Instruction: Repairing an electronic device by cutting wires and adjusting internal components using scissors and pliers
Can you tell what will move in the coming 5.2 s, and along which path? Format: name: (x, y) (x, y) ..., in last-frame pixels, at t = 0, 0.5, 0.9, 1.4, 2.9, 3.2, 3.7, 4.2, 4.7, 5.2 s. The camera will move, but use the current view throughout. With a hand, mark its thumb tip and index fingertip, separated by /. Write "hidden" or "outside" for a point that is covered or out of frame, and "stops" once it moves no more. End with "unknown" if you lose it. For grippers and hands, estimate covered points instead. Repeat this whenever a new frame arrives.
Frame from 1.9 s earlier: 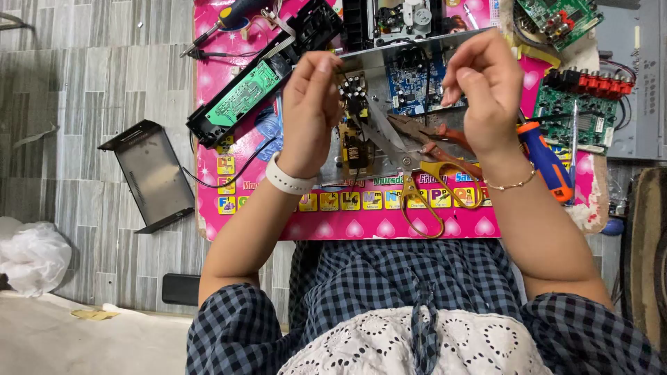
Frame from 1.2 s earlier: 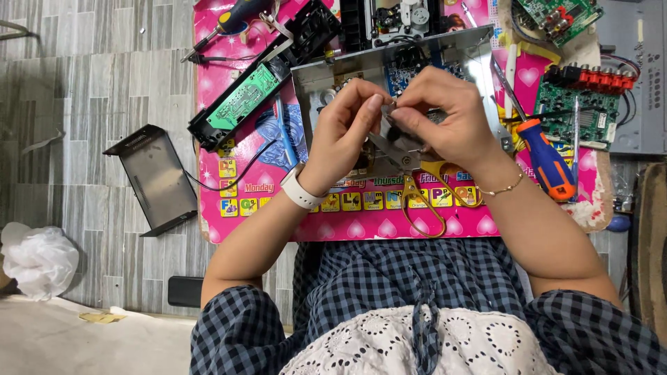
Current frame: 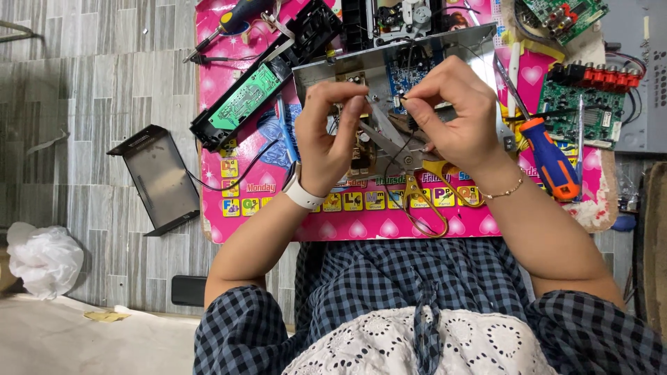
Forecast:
thin black wire with coil: (411, 123) (410, 119) (419, 113) (403, 103) (394, 106) (398, 96) (393, 102) (393, 97) (397, 92) (390, 99)
left hand: (361, 102)/(363, 90) (313, 75)/(300, 52) (409, 130)/(402, 121) (390, 119)/(393, 111) (383, 103)/(391, 97) (379, 107)/(373, 100) (387, 111)/(396, 74) (382, 102)/(387, 96) (393, 121)/(393, 118) (388, 115)/(390, 112)
right hand: (408, 102)/(410, 100) (408, 101)/(411, 100) (425, 92)/(427, 91) (415, 98)/(415, 86) (403, 115)/(399, 123) (416, 95)/(414, 92) (393, 112)/(394, 112) (382, 128)/(382, 124) (394, 110)/(397, 107) (397, 103)/(380, 88)

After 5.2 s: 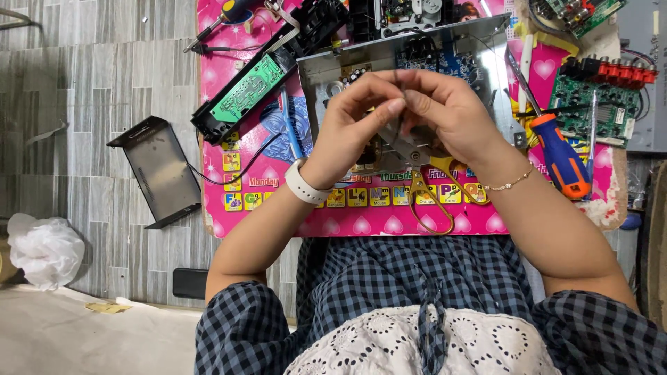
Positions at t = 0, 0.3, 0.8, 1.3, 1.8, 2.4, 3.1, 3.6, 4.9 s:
yellow-handled scissors: (415, 157) (415, 157) (421, 157) (525, 83) (380, 74) (378, 78) (379, 84) (380, 84) (384, 85)
thin black wire with coil: (400, 92) (316, 37) (306, 36) (299, 61) (327, 69) (339, 78) (348, 92) (351, 94) (357, 105)
left hand: (398, 108)/(400, 105) (307, 48)/(304, 43) (303, 48)/(299, 44) (287, 44)/(288, 40) (326, 60)/(321, 50) (346, 76)/(342, 43) (347, 79)/(343, 47) (349, 81)/(344, 48) (357, 86)/(361, 57)
right hand: (407, 97)/(389, 81) (428, 110)/(431, 97) (440, 198)/(462, 167) (500, 132)/(504, 110) (359, 131)/(418, 78) (359, 135)/(417, 77) (354, 142)/(414, 86) (360, 139)/(415, 85) (362, 139)/(422, 86)

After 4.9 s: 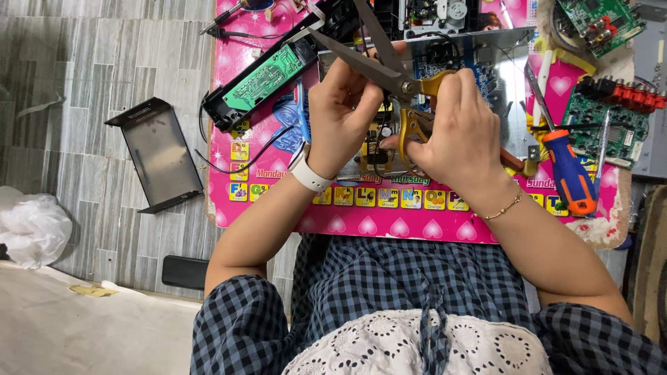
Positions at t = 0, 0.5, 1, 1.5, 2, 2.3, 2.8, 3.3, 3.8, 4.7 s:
thin black wire with coil: (380, 104) (371, 106) (377, 107) (379, 110) (378, 112) (379, 112) (354, 94) (356, 97) (354, 96) (356, 84)
left hand: (382, 85)/(389, 56) (377, 75)/(382, 58) (378, 85)/(382, 67) (381, 90)/(386, 76) (380, 88)/(384, 70) (378, 86)/(379, 79) (376, 83)/(380, 64) (382, 88)/(388, 60) (377, 87)/(384, 67) (379, 73)/(380, 71)
right hand: (378, 139)/(444, 90) (377, 142)/(443, 93) (376, 144)/(439, 86) (373, 145)/(438, 86) (378, 143)/(440, 89) (384, 138)/(440, 95) (385, 135)/(440, 96) (378, 142)/(439, 97) (380, 137)/(440, 98) (428, 119)/(429, 143)

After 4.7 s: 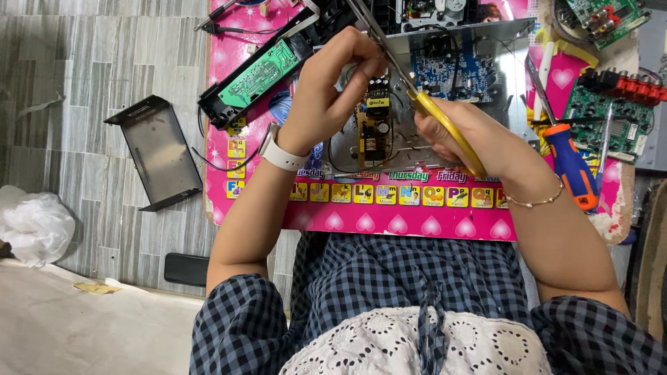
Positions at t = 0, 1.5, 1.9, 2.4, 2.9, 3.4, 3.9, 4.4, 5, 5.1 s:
yellow-handled scissors: (411, 90) (448, 46) (448, 49) (450, 43) stops
thin black wire with coil: (351, 79) (367, 66) (403, 97) (430, 92) (487, 59) (460, 52) (450, 67) (441, 70) (453, 59) (463, 52)
left hand: (374, 67)/(375, 65) (368, 53)/(372, 48) (400, 83)/(398, 84) (410, 94)/(412, 93) (390, 84)/(388, 91) (399, 87)/(401, 82) (394, 77)/(404, 86) (356, 42)/(377, 54) (350, 34)/(381, 36) (351, 32)/(387, 41)
right hand: (425, 114)/(427, 138) (444, 87)/(485, 68) (455, 80)/(488, 49) (425, 103)/(428, 83) (474, 70)/(488, 51) (452, 64)/(459, 47) (443, 77)/(446, 61) (433, 83)/(436, 67) (447, 69)/(450, 57) (454, 62)/(462, 51)

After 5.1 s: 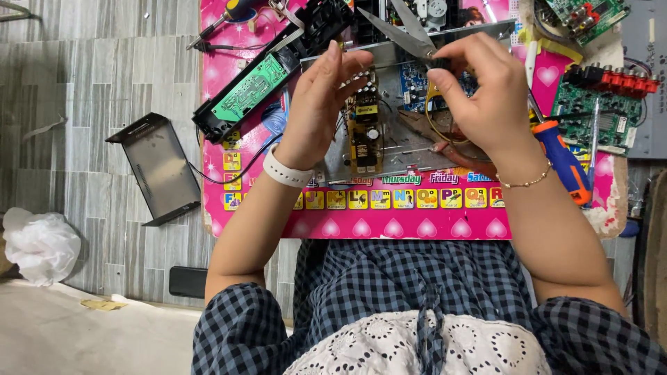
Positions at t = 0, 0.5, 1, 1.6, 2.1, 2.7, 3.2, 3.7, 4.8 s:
thin black wire with coil: (439, 64) (455, 52) (443, 62) (445, 60) (440, 65) (426, 77) (419, 83) (413, 89) (330, 41)
left hand: (329, 51)/(366, 57) (351, 68)/(362, 55) (366, 80)/(388, 61) (374, 78)/(377, 70) (310, 48)/(313, 22) (375, 83)/(377, 70) (377, 87)/(381, 83) (383, 92)/(382, 92) (302, 44)/(310, 32)
right hand: (433, 72)/(439, 62) (448, 62)/(455, 49) (437, 72)/(441, 56) (437, 68)/(442, 54) (433, 72)/(438, 58) (416, 84)/(423, 70) (411, 92)/(416, 74) (402, 99)/(406, 84) (450, 97)/(478, 73)

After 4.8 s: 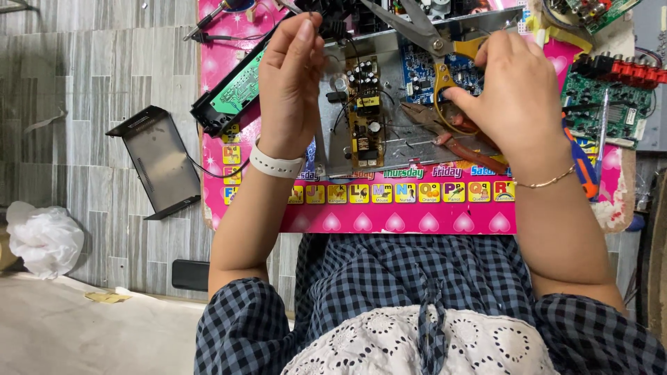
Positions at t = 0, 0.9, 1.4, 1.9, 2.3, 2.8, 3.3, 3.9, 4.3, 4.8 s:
yellow-handled scissors: (439, 46) (411, 85) (419, 76) (406, 78) (400, 77) (401, 79) (437, 31) (435, 49) stops
thin black wire with coil: (333, 29) (325, 18) (327, 25) (341, 41) (349, 45) (354, 45) (333, 18) (379, 78) (396, 94) (389, 86)
left hand: (305, 33)/(312, 21) (303, 25)/(307, 10) (334, 43)/outside (347, 48)/(342, 5) (360, 58)/(355, 9) (366, 63)/(365, 17) (324, 33)/outside (371, 66)/(382, 42) (387, 78)/(398, 72) (376, 67)/(385, 64)
right hand: (456, 89)/(485, 64) (441, 119)/(439, 117) (453, 110)/(446, 110) (433, 112)/(429, 111) (419, 129)/(423, 112) (413, 110)/(423, 124) (436, 69)/(468, 69) (418, 97)/(408, 59) (417, 99)/(414, 98) (407, 107)/(410, 103)

